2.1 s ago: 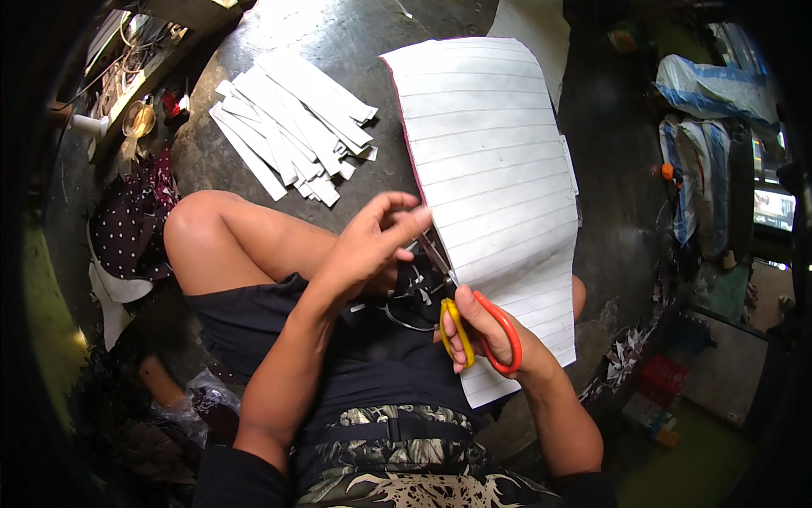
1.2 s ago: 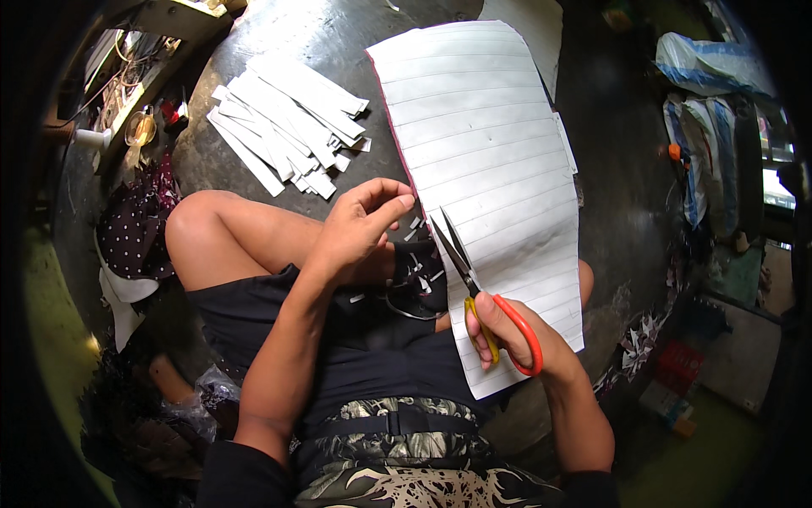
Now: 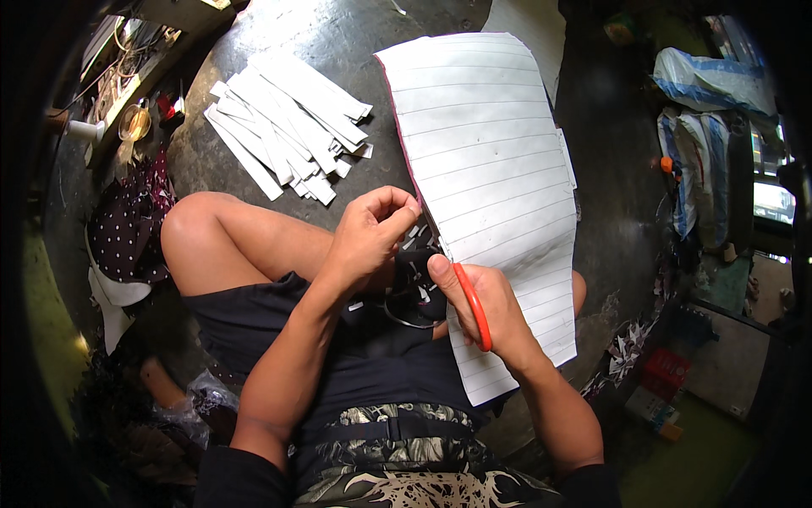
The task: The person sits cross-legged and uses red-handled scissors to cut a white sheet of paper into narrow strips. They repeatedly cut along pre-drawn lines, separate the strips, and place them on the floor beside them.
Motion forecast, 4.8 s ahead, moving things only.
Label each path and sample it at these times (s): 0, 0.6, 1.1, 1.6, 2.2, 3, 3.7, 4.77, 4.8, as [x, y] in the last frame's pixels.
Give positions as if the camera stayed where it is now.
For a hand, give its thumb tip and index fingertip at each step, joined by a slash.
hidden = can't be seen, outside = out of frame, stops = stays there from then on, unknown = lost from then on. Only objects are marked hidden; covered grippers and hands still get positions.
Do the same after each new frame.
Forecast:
red and yellow handled scissors: [449, 257] [445, 225] [439, 202] [432, 171] [421, 135] [408, 96] [400, 72] [388, 39] [388, 40]
lined white sheet: [490, 194] [492, 192] [494, 192] [497, 192] [500, 191] [508, 188] [515, 176] [477, 194] [477, 194]
thin pink edge trimming: [421, 207] [418, 196] [412, 182] [411, 178] [408, 183] [401, 161] [400, 160] [416, 209] [422, 218]
left hand: [418, 201]/[419, 211] [413, 205]/[414, 212] [410, 204]/[411, 211] [407, 209]/[410, 212] [405, 211]/[406, 213] [406, 210]/[407, 216] [406, 212]/[407, 217] [407, 219]/[408, 220] [407, 219]/[408, 220]
right hand: [436, 257]/[458, 312] [432, 218]/[443, 281] [428, 192]/[445, 262] [418, 155]/[435, 234] [407, 118]/[423, 199] [390, 77]/[409, 149] [380, 52]/[399, 117] [364, 19]/[394, 79] [363, 20]/[394, 79]

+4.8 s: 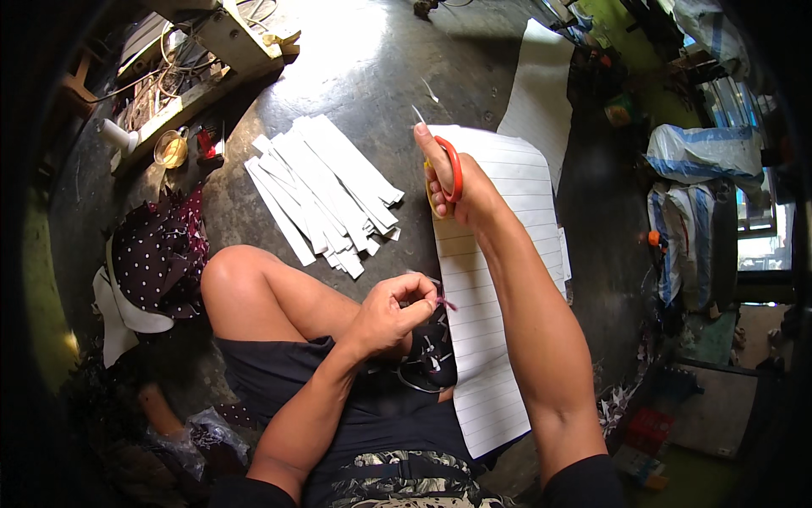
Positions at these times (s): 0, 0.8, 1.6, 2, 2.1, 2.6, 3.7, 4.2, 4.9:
red and yellow handled scissors: [435, 145] [584, 222] [603, 306] [630, 228] [656, 225] [674, 322] [596, 288] [598, 297] [420, 398]
lined white sheet: [482, 272] [482, 272] [472, 295] [475, 269] [503, 255] [531, 283] [456, 243] [467, 248] [466, 251]
thin pink edge trimming: [445, 302] [350, 434] stops
left hand: [434, 303]/[435, 304] [207, 452]/[204, 446] [482, 346]/[463, 308] [467, 412]/[472, 349] [477, 424]/[477, 359] [483, 289]/[483, 258] [394, 291]/[390, 277] [407, 328]/[403, 308] [398, 339]/[398, 317]
right hand: [418, 122]/[435, 179] [567, 228]/[575, 242] [584, 309]/[583, 310] [600, 236]/[603, 233] [629, 218]/[633, 214] [663, 294]/[662, 290] [575, 275]/[579, 282] [585, 292]/[584, 306] [409, 401]/[419, 423]

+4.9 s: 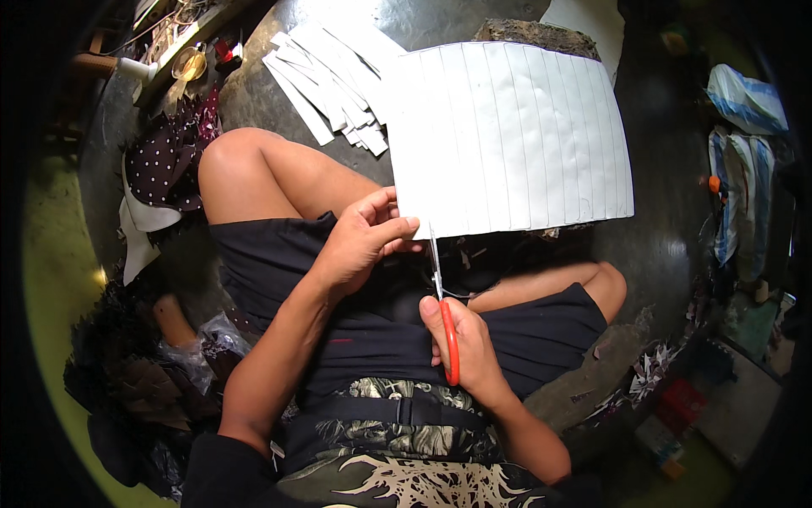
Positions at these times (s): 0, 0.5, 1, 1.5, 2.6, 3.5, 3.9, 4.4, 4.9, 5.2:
red and yellow handled scissors: [441, 300] [437, 303] [437, 305] [432, 280] [428, 239] [421, 199] [419, 174] [412, 148] [409, 126] [422, 124]
lined white sheet: [510, 140] [510, 141] [512, 142] [508, 143] [514, 144] [519, 140] [521, 139] [521, 136] [524, 136] [538, 136]
left hand: [417, 218]/[422, 196] [416, 219]/[421, 199] [416, 220]/[419, 199] [413, 228]/[411, 192] [406, 206]/[400, 170] [399, 208]/[394, 169] [398, 211]/[392, 169] [395, 211]/[391, 170] [396, 209]/[389, 169] [390, 194]/[381, 153]
right hand: [425, 300]/[438, 334] [418, 305]/[436, 339] [417, 306]/[438, 343] [414, 280]/[431, 316] [409, 236]/[423, 278] [402, 192]/[416, 245] [399, 168]/[411, 224] [392, 140]/[408, 197] [383, 118]/[407, 174] [401, 113]/[408, 169]

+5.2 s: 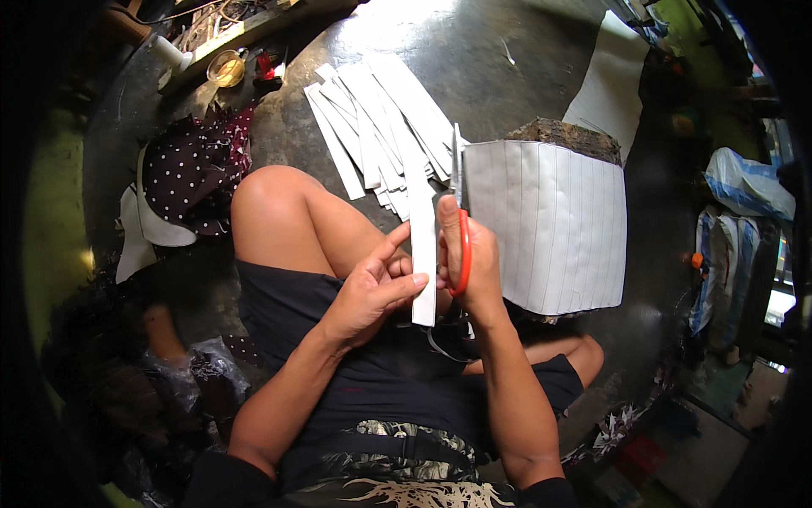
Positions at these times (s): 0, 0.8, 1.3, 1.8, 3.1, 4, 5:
red and yellow handled scissors: [462, 211] [494, 313] [487, 388] [469, 373] [462, 378] [458, 342] [459, 323]
lined white sheet: [548, 225] [548, 225] [548, 229] [543, 239] [531, 242] [529, 241] [534, 237]
left hand: [424, 273]/[413, 224] [422, 207]/[420, 213] [476, 255]/[469, 258] [456, 304]/[455, 277] [447, 306]/[446, 277] [443, 310]/[437, 272] [442, 278]/[432, 241]
right hand: [446, 199]/[439, 247] [484, 315]/[474, 348] [483, 394]/[469, 417] [458, 376]/[454, 403] [444, 380]/[459, 409] [442, 343]/[452, 374] [443, 321]/[447, 356]

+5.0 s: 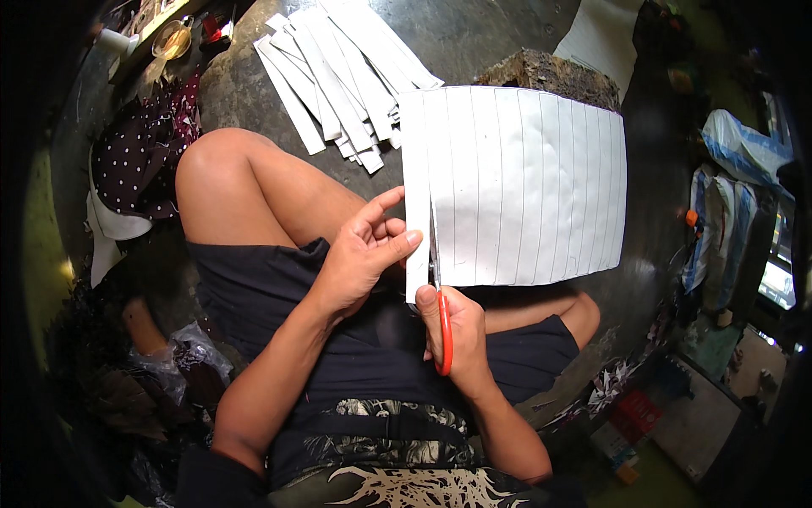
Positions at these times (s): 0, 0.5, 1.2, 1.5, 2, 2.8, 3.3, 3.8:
red and yellow handled scissors: [439, 287] [437, 257] [433, 204] [432, 193] [432, 172] [471, 241] [480, 361] [455, 341]
lined white sheet: [523, 185] [523, 182] [528, 176] [528, 177] [529, 177] [545, 180] [541, 188] [537, 194]
left hand: [416, 236]/[404, 193] [415, 235]/[405, 192] [410, 237]/[404, 189] [410, 238]/[403, 188] [409, 238]/[401, 186] [370, 115]/[368, 130] [452, 218]/[450, 210] [444, 273]/[447, 254]
right hand: [419, 286]/[428, 324] [419, 255]/[425, 299] [415, 199]/[411, 247] [412, 185]/[416, 235] [410, 165]/[423, 220] [456, 242]/[455, 288] [473, 372]/[464, 395] [440, 346]/[445, 374]

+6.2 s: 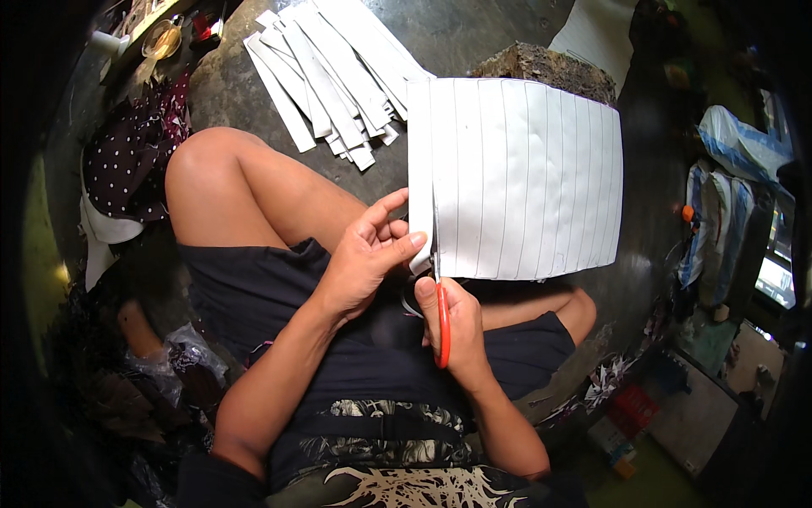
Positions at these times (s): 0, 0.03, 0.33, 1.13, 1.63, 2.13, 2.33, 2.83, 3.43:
red and yellow handled scissors: [439, 281] [439, 281] [440, 261] [441, 225] [441, 194] [439, 166] [443, 163] [463, 224] [481, 344]
lined white sheet: [523, 179] [523, 180] [526, 176] [528, 172] [530, 171] [531, 170] [537, 174] stops
narrow white strip: [420, 178] [420, 178] [420, 189] [421, 187] [421, 183] [417, 187] [415, 191] [370, 90] hidden
left hand: [420, 238]/[410, 196] [420, 238]/[411, 196] [417, 240]/[409, 196] [416, 244]/[409, 194] [420, 245]/[410, 193] [419, 244]/[409, 193] [418, 243]/[407, 188] [376, 87]/[342, 60] [453, 201]/[446, 192]
right hand: [418, 277]/[428, 314] [418, 278]/[428, 315] [419, 260]/[428, 301] [421, 220]/[422, 268] [422, 186]/[424, 240] [418, 156]/[433, 215] [422, 152]/[431, 210] [452, 221]/[447, 268] [475, 354]/[464, 380]

